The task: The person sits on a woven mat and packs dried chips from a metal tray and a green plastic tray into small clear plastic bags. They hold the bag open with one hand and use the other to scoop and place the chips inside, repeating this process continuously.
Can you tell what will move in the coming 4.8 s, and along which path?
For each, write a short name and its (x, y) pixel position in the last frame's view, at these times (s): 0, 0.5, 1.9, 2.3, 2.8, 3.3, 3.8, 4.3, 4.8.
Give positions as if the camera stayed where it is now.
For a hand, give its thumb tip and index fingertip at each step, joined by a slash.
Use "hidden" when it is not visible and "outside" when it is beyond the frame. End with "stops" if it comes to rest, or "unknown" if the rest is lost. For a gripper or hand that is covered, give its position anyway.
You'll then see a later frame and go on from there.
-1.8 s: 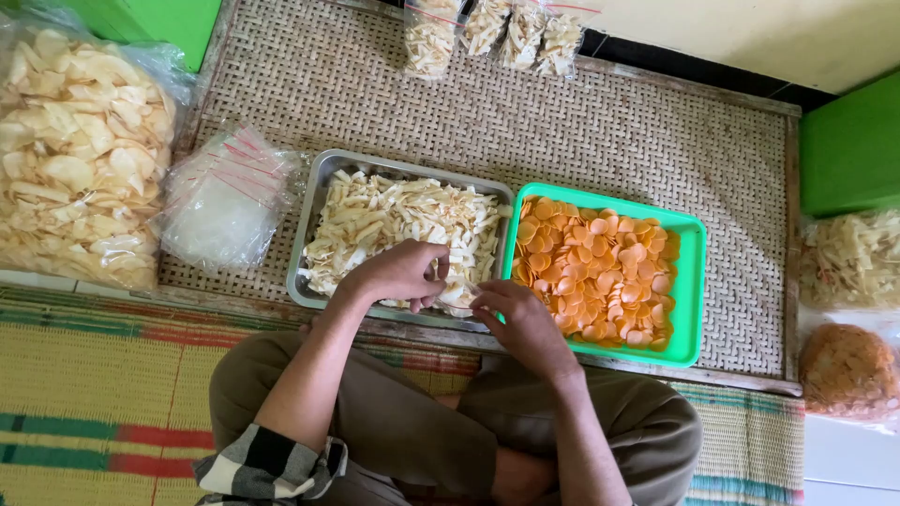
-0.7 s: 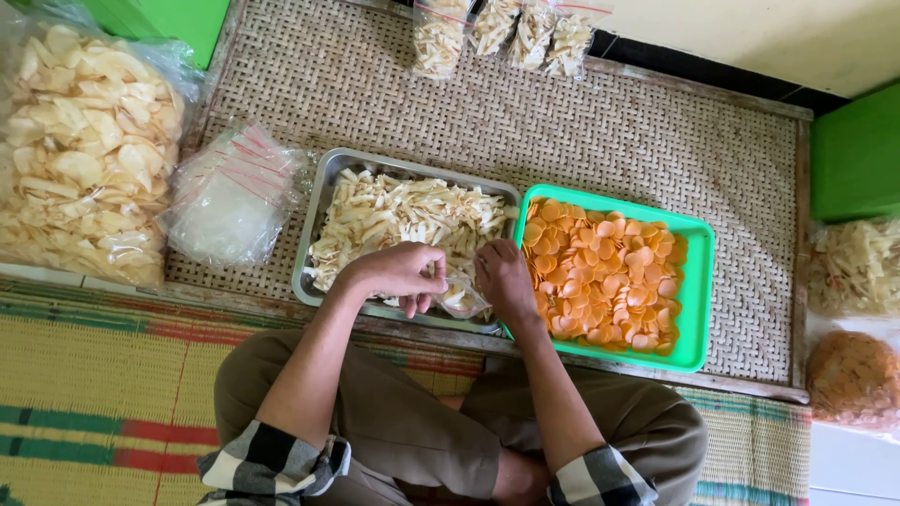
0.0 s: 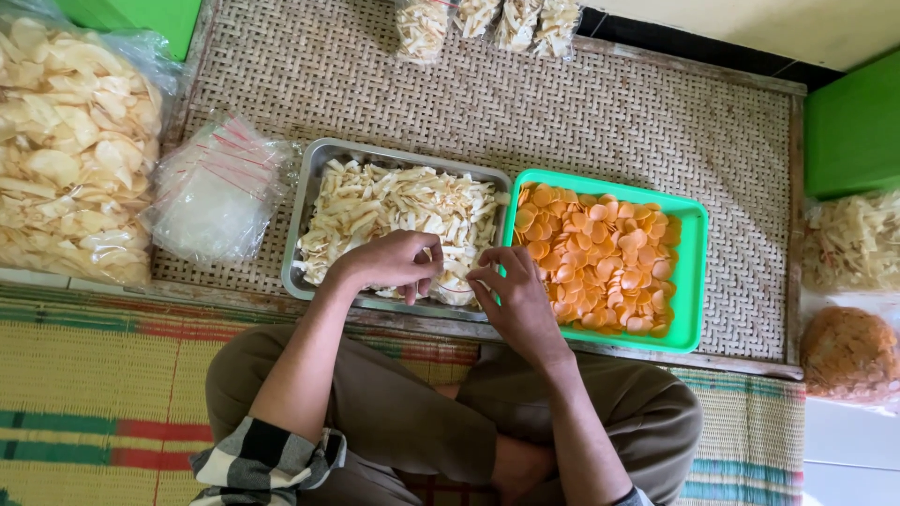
left hand: (443, 270)/(438, 275) (437, 286)/(438, 276) (443, 279)/(435, 280) (448, 277)/(441, 282) (444, 280)/(436, 282) (425, 283)/(419, 283) (425, 284)/(419, 280) (437, 277)/(424, 279) (442, 276)/(427, 281)
right hand: (473, 282)/(471, 280) (501, 262)/(494, 247) (491, 293)/(489, 288) (459, 284)/(462, 292) (499, 271)/(492, 257) (460, 262)/(465, 248) (465, 258)/(471, 256) (485, 249)/(486, 243) (460, 282)/(460, 278)

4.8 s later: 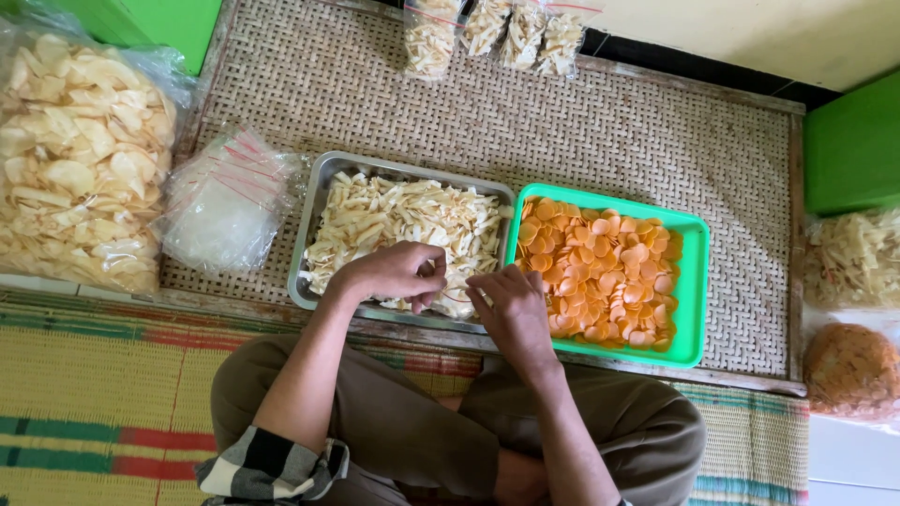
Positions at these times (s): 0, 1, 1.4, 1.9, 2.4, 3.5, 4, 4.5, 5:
left hand: (451, 285)/(437, 289) (441, 287)/(437, 287) (432, 284)/(436, 282) (432, 289)/(438, 287) (449, 287)/(442, 289) (449, 285)/(439, 289) stops
right hand: (469, 291)/(469, 286) (505, 279)/(507, 262) (479, 275)/(473, 260) (478, 270)/(482, 270) (498, 272)/(501, 273) (462, 313)/(460, 303) (484, 268)/(483, 252) (473, 265)/(483, 261) (487, 264)/(472, 252)

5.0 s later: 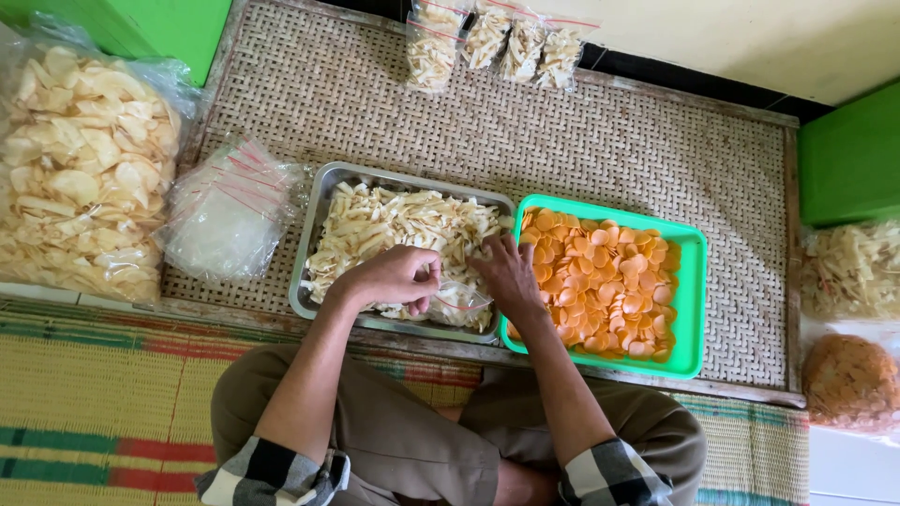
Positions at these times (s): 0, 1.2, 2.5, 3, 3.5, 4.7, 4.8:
right hand: (484, 274)/(469, 263) (483, 302)/(482, 296) (471, 318)/(469, 303) (458, 255)/(462, 239) (483, 250)/(481, 250) (451, 310)/(449, 286) (447, 320)/(447, 294)

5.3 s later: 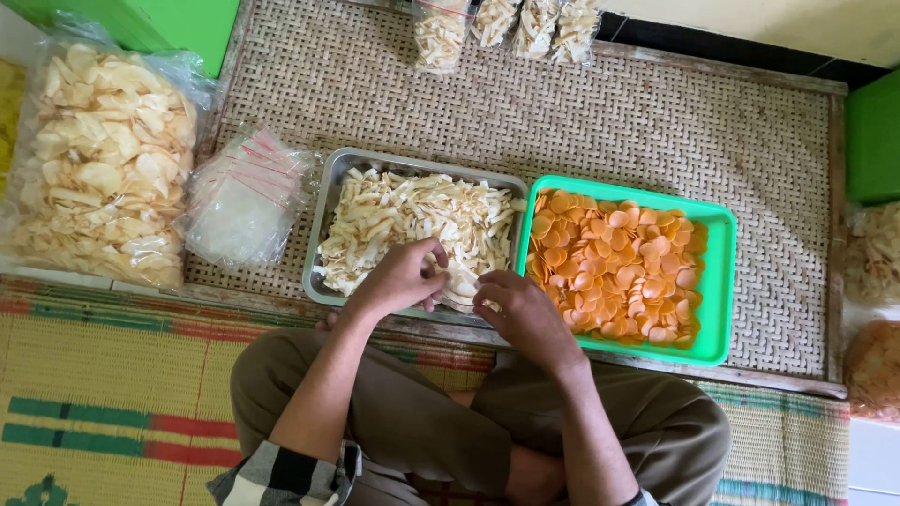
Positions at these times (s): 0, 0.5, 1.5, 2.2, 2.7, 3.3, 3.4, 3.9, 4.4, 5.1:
right hand: (479, 309)/(477, 307) (501, 250)/(492, 235) (495, 245)/(497, 240) (507, 278)/(513, 268) (469, 295)/(466, 292) (497, 234)/(504, 217) (497, 231)/(500, 219) (500, 233)/(503, 228) (523, 211)/(525, 214) (477, 284)/(475, 282)

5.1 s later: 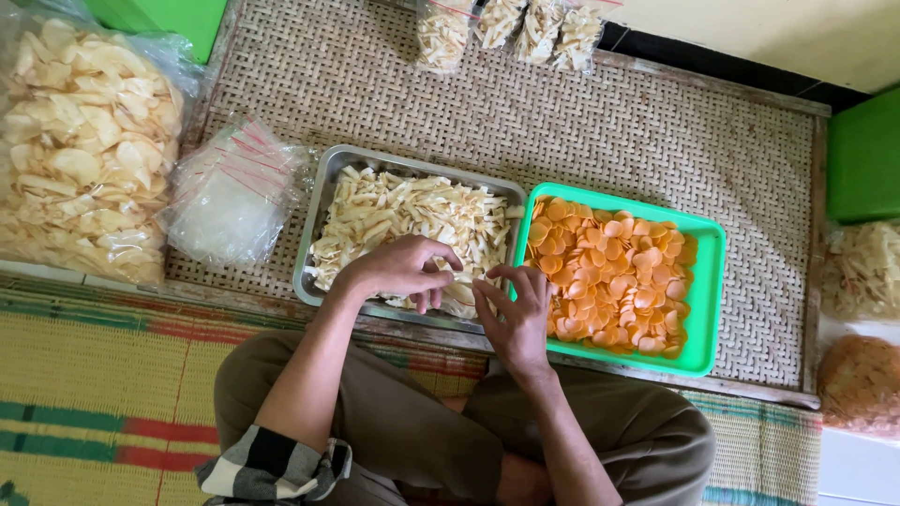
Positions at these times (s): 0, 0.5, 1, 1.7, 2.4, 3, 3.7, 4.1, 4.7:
left hand: (450, 281)/(463, 276) (449, 278)/(457, 276) (447, 284)/(451, 278) (454, 288)/(446, 287) (449, 291)/(444, 287) (460, 283)/(448, 284) (459, 276)/(454, 283) (456, 275)/(456, 278) (465, 277)/(470, 273)
right hand: (476, 289)/(475, 286) (460, 315)/(463, 292) (515, 266)/(517, 248) (485, 264)/(495, 249) (491, 266)/(501, 261) (508, 261)/(511, 265) (473, 293)/(475, 295) (452, 322)/(457, 287) (480, 309)/(475, 310)

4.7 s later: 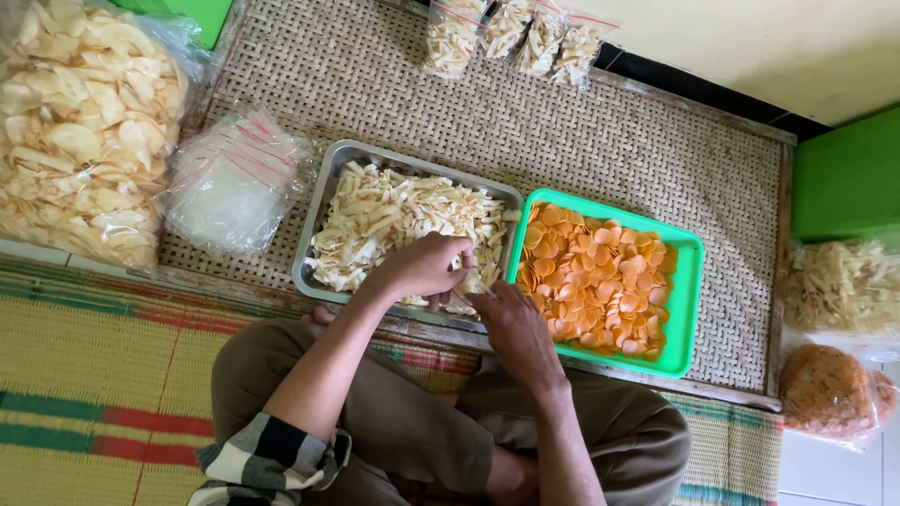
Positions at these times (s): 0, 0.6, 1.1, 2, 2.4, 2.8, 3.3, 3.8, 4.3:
left hand: (463, 277)/(467, 273) (467, 277)/(464, 282) (451, 282)/(451, 285) (447, 282)/(459, 269) (445, 283)/(458, 272) (443, 281)/(458, 273) (446, 275)/(453, 276) (444, 278)/(449, 273) (445, 282)/(452, 275)
right hand: (476, 308)/(471, 309) (495, 307)/(487, 295) (508, 295)/(504, 282) (519, 271)/(522, 270) (484, 286)/(486, 288) (484, 296)/(479, 295) (489, 301)/(486, 289) (489, 291)/(488, 268) (492, 284)/(486, 265)

